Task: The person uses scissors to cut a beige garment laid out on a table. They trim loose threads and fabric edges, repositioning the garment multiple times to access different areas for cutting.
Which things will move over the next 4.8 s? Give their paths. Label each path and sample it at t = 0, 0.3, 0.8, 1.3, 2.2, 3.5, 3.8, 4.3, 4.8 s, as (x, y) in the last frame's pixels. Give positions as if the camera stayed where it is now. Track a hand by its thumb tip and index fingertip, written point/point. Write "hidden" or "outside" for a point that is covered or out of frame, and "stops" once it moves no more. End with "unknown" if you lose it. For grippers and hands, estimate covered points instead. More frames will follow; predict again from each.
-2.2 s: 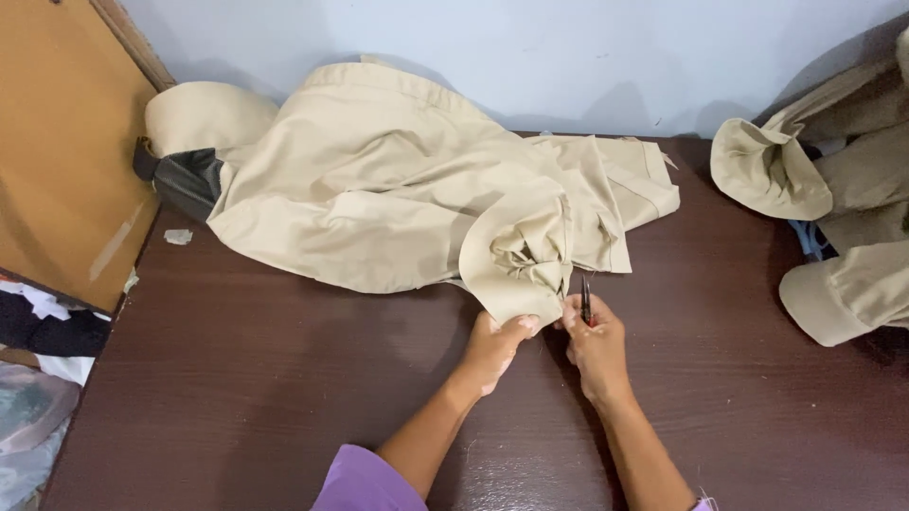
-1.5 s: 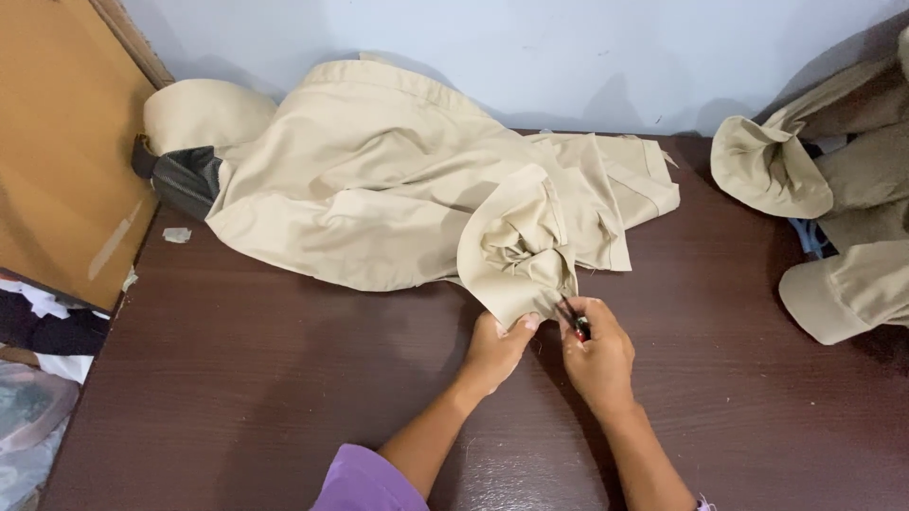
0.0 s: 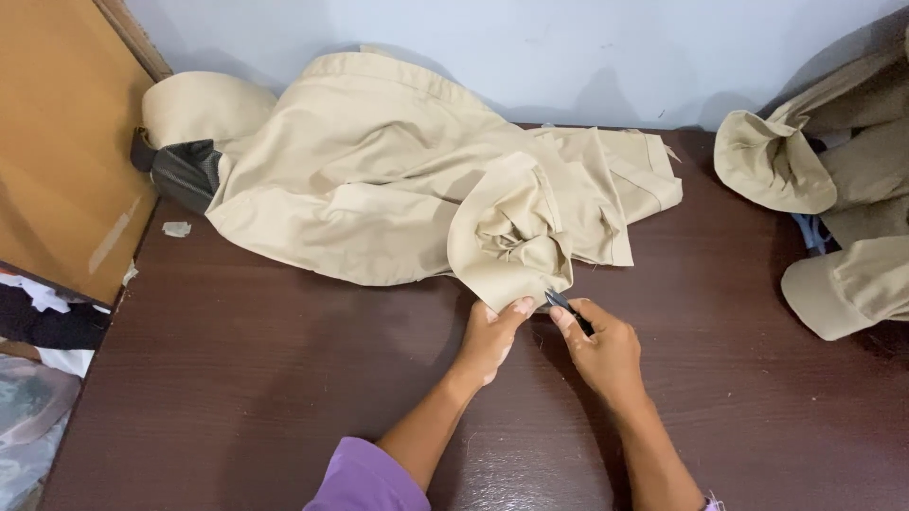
black and red thread snips: (571, 311) (571, 302) (603, 300) (604, 304) (578, 330) (604, 295) (623, 294) (607, 301) (543, 326)
left hand: (535, 301)/(534, 288) (537, 302)/(535, 293) (590, 381)/(542, 384) (575, 352)/(561, 310) (507, 284)/(492, 281) (625, 455)/(579, 440) (570, 339)/(546, 288) (463, 265)/(481, 262) (448, 267)/(462, 277)
right hand: (556, 311)/(564, 307) (568, 301)/(562, 308) (575, 299)/(580, 315) (574, 297)/(574, 309) (558, 331)/(566, 341) (582, 300)/(581, 313) (591, 293)/(590, 303) (585, 296)/(572, 297) (520, 334)/(529, 307)

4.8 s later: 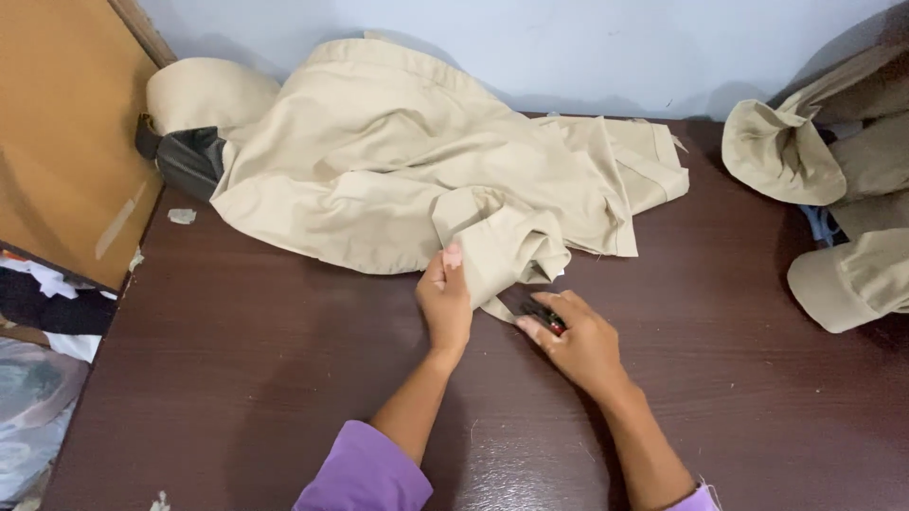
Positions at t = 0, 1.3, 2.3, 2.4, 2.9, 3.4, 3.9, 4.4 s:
black and red thread snips: (545, 315) (572, 323) (571, 321) (582, 314) (588, 304) (583, 302) (575, 291) (573, 301)
left hand: (451, 256)/(465, 266) (550, 319)/(546, 321) (539, 305)/(549, 289) (544, 320)/(550, 309) (543, 304)/(548, 293) (534, 292)/(536, 283) (527, 288)/(525, 274) (524, 284)/(530, 277)
right hand: (523, 323)/(532, 297) (570, 336)/(562, 327) (553, 341)/(548, 334) (558, 334)/(554, 327) (555, 312)/(564, 333) (548, 311)/(556, 297) (571, 298)/(561, 305) (554, 303)/(569, 292)

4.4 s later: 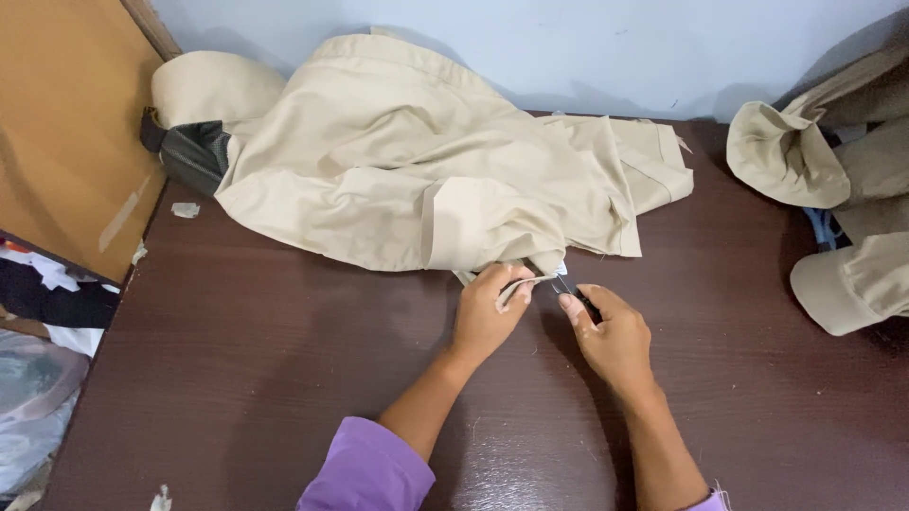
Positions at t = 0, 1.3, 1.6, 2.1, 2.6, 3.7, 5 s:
beige long-sleeved shirt: (419, 155) (418, 154) (415, 155) (415, 156) (416, 156) (418, 157) (440, 172)
black and red thread snips: (577, 298) (649, 278) (651, 279) (608, 280) (609, 286) (660, 284) (651, 331)
left hand: (528, 281)/(534, 273) (515, 270)/(526, 263) (542, 307)/(546, 274) (495, 253)/(515, 258) (521, 273)/(524, 261) (544, 323)/(539, 332) (281, 275)/(301, 270)
right hand: (558, 301)/(572, 289) (618, 282)/(618, 291) (620, 283)/(621, 291) (592, 282)/(572, 284) (585, 283)/(570, 289) (636, 278)/(620, 299) (624, 339)/(618, 329)

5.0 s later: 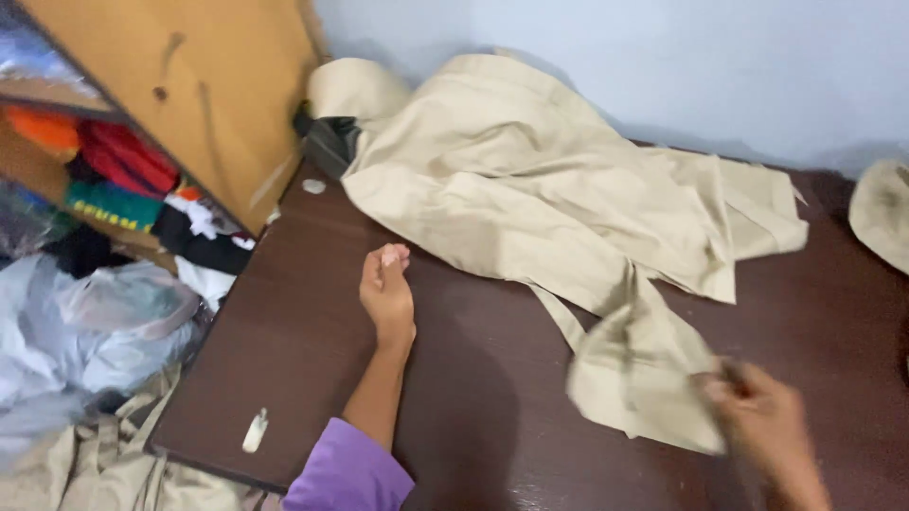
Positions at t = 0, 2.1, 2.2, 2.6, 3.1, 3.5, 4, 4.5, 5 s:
beige long-sleeved shirt: (540, 185) (625, 99) (638, 139) (535, 244) (559, 261) (562, 256) (579, 263) (590, 264) (557, 245)
black and red thread snips: (733, 378) hidden hidden (858, 464) (719, 395) (822, 392) (882, 391) (907, 397) (810, 341)
left hand: (387, 252)/(402, 252) outside (280, 113)/(283, 84) (295, 306)/(300, 282) (591, 418)/(606, 389) (653, 431)/(659, 388) (704, 478)/(686, 474) (749, 430)/(748, 417) (703, 327)/(700, 310)

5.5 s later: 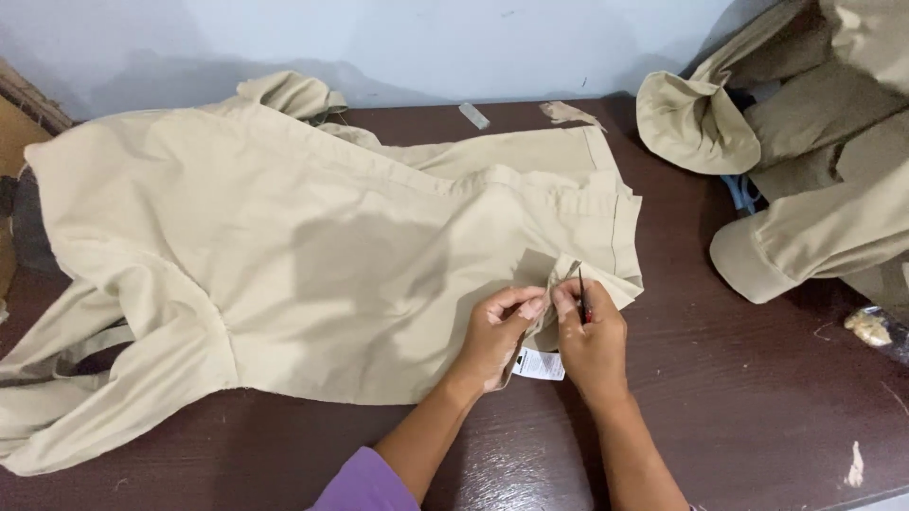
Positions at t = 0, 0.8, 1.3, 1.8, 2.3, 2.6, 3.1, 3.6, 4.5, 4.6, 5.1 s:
black and red thread snips: (582, 298) (561, 302) (573, 295) (617, 298) (601, 306) (604, 305) (607, 311) (603, 322) (593, 313) stops
left hand: (542, 299)/(541, 285) (529, 305)/(533, 282) (536, 306)/(540, 284) (557, 318)/(535, 268) (536, 319)/(547, 301) (572, 355)/(552, 291) (571, 336)/(557, 326) (540, 306)/(529, 301) (533, 318)/(551, 297) (546, 324)/(551, 300) (557, 332)/(555, 313)
right hand: (558, 291)/(557, 290) (550, 308)/(563, 295) (562, 294)/(569, 285) (573, 289)/(579, 287) (566, 307)/(561, 297) (568, 309)/(560, 298) (583, 327)/(574, 324) (575, 339)/(564, 321) (554, 318)/(564, 308) (549, 318)/(557, 311) (560, 317)/(563, 311)

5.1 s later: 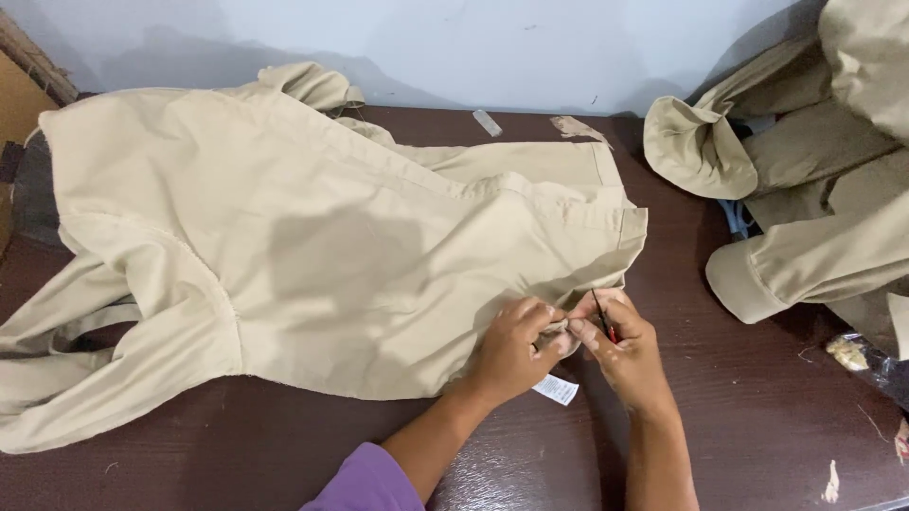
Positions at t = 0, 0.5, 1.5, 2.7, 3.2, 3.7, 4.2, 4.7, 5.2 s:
black and red thread snips: (604, 318) (630, 330) (614, 303) (559, 320) (590, 306) (593, 318) (645, 346) (595, 329) (583, 317)
left hand: (564, 336)/(563, 317) (528, 314)/(543, 295) (566, 323)/(562, 311) (523, 313)/(530, 297) (536, 312)/(533, 298) (543, 305)/(532, 294) (547, 316)/(541, 301) (553, 328)/(552, 314) (537, 299)/(548, 294)
right hand: (569, 321)/(571, 315) (593, 332)/(597, 356) (575, 309)/(574, 308) (546, 323)/(546, 317) (569, 305)/(569, 299) (562, 307)/(571, 300) (604, 343)/(624, 373) (573, 310)/(570, 314) (566, 321)/(565, 324)

